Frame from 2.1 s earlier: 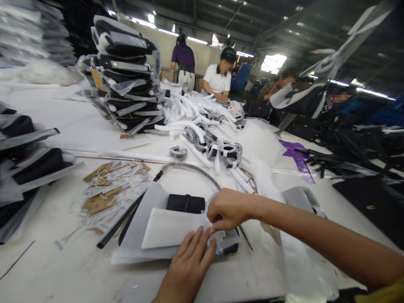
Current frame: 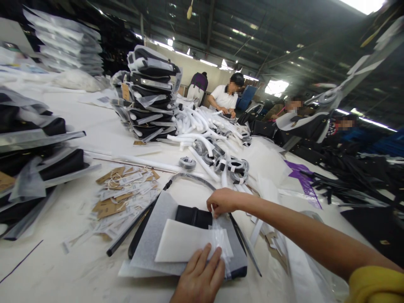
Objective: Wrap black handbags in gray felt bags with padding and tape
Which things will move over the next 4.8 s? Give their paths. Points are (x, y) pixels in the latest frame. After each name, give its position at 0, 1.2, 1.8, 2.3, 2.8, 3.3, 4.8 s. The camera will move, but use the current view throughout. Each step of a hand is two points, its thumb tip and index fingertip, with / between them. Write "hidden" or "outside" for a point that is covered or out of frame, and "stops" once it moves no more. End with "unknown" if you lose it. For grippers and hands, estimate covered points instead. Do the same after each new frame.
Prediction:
black handbag in gray wrap with white padding: (186, 239) (186, 239) (186, 239) (186, 239) (186, 239) (190, 242) (191, 228)
strip of clear tape: (218, 233) (220, 239) (222, 244) (225, 251) (225, 251) hidden (224, 227)
left hand: (220, 274)/(223, 263) (215, 285)/(222, 266) (217, 286)/(223, 268) (222, 295)/(227, 270) (213, 285)/(225, 268) (198, 282)/(215, 271) (166, 256)/(187, 243)
right hand: (216, 218)/(210, 212) (212, 214)/(205, 211) (218, 248)/(208, 219) (216, 218)/(211, 204) (213, 237)/(209, 214) (219, 276)/(211, 251) (242, 285)/(233, 269)

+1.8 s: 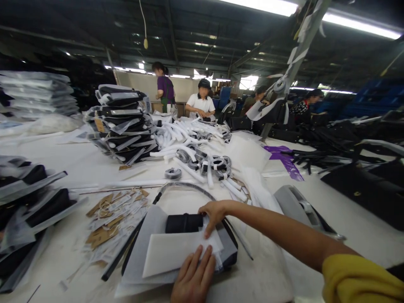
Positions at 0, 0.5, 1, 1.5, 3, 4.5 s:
black handbag in gray wrap with white padding: (179, 247) (179, 247) (179, 247) (178, 242) (180, 230) (183, 217)
strip of clear tape: (211, 237) (215, 243) (215, 243) hidden (210, 221) (205, 197)
left hand: (208, 274)/(214, 257) (210, 279)/(216, 258) (205, 274)/(215, 257) (191, 276)/(204, 261) (159, 262)/(174, 244) (164, 247)/(169, 225)
right hand: (208, 242)/(199, 219) (202, 216)/(198, 204) (204, 233)/(197, 214) (208, 264)/(200, 245) (228, 265)/(220, 254) (181, 258)/(175, 237)

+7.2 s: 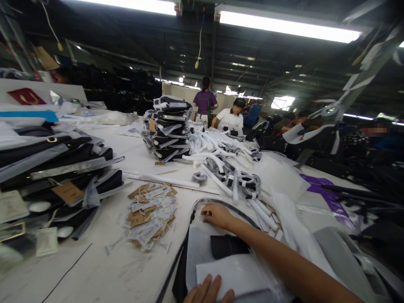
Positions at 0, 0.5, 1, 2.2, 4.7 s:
strip of clear tape: (201, 215) (202, 217) (206, 223) (214, 263) hidden
right hand: (204, 220)/(202, 216) (205, 212)/(204, 211) (206, 217)/(203, 216) (226, 289)/(216, 286) (207, 243)/(206, 247)

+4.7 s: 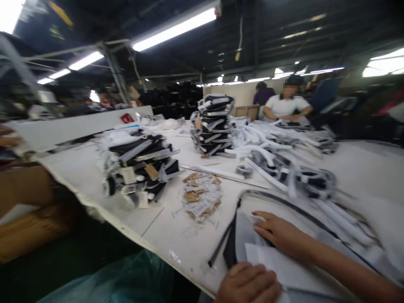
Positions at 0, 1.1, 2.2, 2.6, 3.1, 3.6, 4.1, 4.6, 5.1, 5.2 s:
strip of clear tape: hidden outside (262, 248) (267, 249) outside outside (274, 284) (267, 271) (270, 266) (270, 266)
left hand: (273, 297)/(282, 290) (268, 297)/(284, 289) (268, 295)/(280, 287) (266, 291)/(279, 282) (266, 292)/(279, 282) (266, 291)/(280, 282) (264, 299)/(270, 291) (258, 293)/(269, 284) (267, 293)/(276, 280) (265, 295)/(276, 280)
right hand: (257, 230)/(256, 235) outside (260, 229)/(258, 236) (280, 249)/(269, 244) outside outside (288, 275)/(270, 270) (264, 254)/(269, 260) (263, 243)/(264, 239) (262, 241)/(263, 237)

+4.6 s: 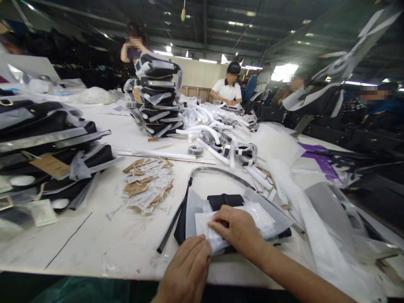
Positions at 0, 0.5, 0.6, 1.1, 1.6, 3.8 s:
left hand: (205, 260)/(213, 248) (212, 256)/(219, 240) (210, 258)/(219, 240) (207, 259)/(220, 240) (205, 260)/(220, 241) (195, 260)/(216, 245)
right hand: (210, 222)/(214, 225) (210, 212)/(211, 209) (209, 211)/(210, 207) (217, 225)/(208, 214) (218, 214)/(216, 216) unknown

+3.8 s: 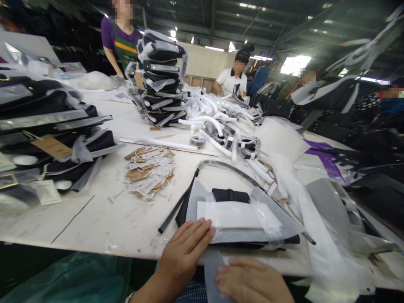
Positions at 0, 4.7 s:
left hand: (194, 243)/(214, 231) (206, 246)/(217, 230)

